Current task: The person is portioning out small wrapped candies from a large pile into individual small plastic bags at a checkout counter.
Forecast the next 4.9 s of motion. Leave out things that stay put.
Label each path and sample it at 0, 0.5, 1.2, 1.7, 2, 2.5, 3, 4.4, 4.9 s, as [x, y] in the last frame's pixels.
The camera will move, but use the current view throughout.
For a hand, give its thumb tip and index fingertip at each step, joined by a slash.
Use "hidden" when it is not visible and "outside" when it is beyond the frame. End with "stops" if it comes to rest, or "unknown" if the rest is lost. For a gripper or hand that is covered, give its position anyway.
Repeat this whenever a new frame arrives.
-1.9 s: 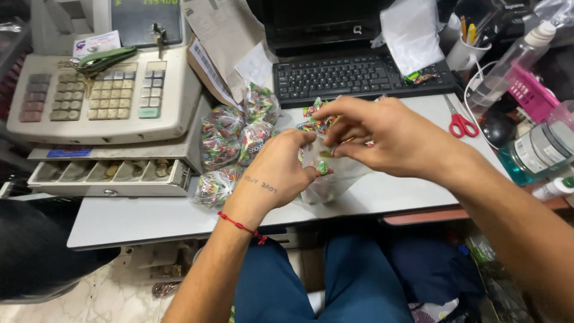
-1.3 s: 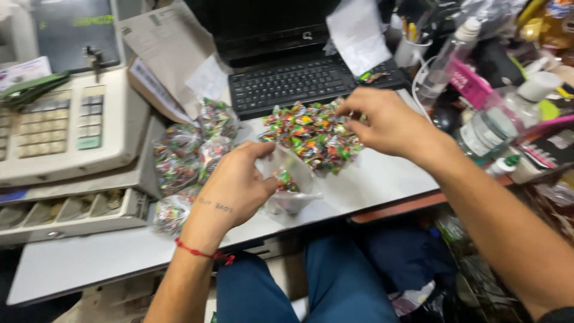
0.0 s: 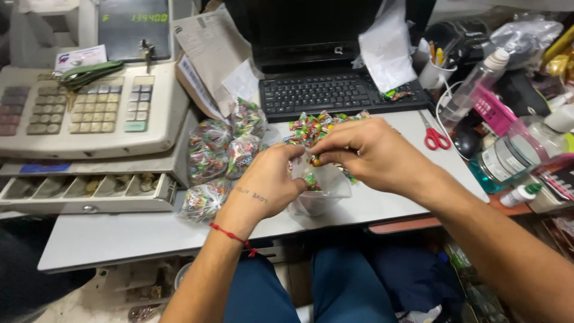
clear plastic bag: [318, 187] [316, 185] [286, 176] [283, 188] [294, 195] [345, 161] [339, 137] [312, 129] [279, 140]
left hand: [303, 183]/[304, 150] [303, 177]/[304, 148] [281, 183]/[261, 149] [253, 165]/[252, 160] [293, 181]/[275, 137] [353, 118]/[348, 130] [289, 178]/[272, 169] [294, 134]/[286, 118] [257, 133]/[257, 134]
right hand: [319, 157]/[309, 155] [315, 155]/[303, 142] [320, 150]/[315, 154] [319, 159]/[313, 160] [314, 168]/[311, 166] [381, 151]/[348, 147] [352, 113]/[352, 113] [359, 112]/[337, 63] [377, 166]/[375, 155]

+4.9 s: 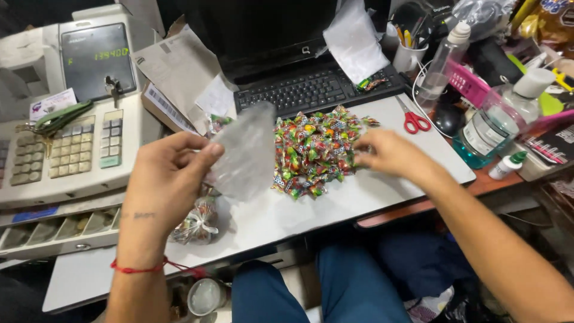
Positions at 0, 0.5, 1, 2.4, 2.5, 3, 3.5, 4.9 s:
clear plastic bag: [244, 154] [248, 184] [247, 202] [229, 188] [232, 194] [243, 203] [234, 176] [228, 182]
green wrapped candy: hidden [308, 137] [237, 167] hidden hidden hidden hidden hidden
red and green wrapped candy: hidden hidden hidden [264, 145] [211, 164] [240, 173] hidden hidden
left hand: [220, 151]/[221, 152] [226, 169]/[228, 167] [211, 172]/[220, 171] [184, 178]/[214, 172] [193, 165]/[216, 162] [209, 182]/[227, 162] [207, 181]/[217, 147] [204, 175]/[213, 156]
right hand: [358, 160]/[355, 149] [312, 142]/[297, 139] [247, 162]/[253, 164] [274, 148]/[264, 145] [219, 159]/[210, 158] [243, 170]/[243, 165] [317, 189]/[313, 184] [235, 163]/[241, 146]

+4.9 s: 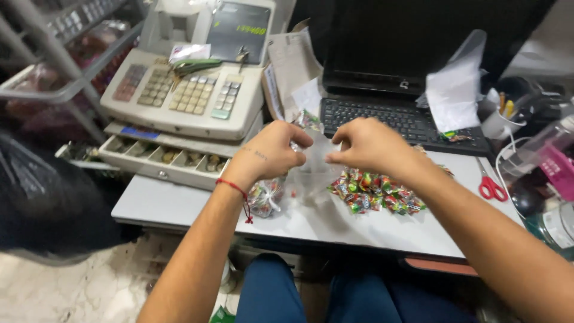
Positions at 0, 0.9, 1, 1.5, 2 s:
clear plastic bag: [314, 172] [365, 185] [365, 186] [364, 189] [358, 188]
small wrapped candy: hidden hidden hidden [444, 148] [367, 144]
left hand: [303, 157]/[310, 145] [342, 177]/[350, 159] [344, 178]/[352, 160] [351, 179]/[355, 161] [342, 173]/[353, 164]
right hand: [328, 159]/[334, 146] [418, 189]/[418, 183] [412, 214]/[412, 198] [450, 161]/[446, 144] [370, 172]/[364, 149]

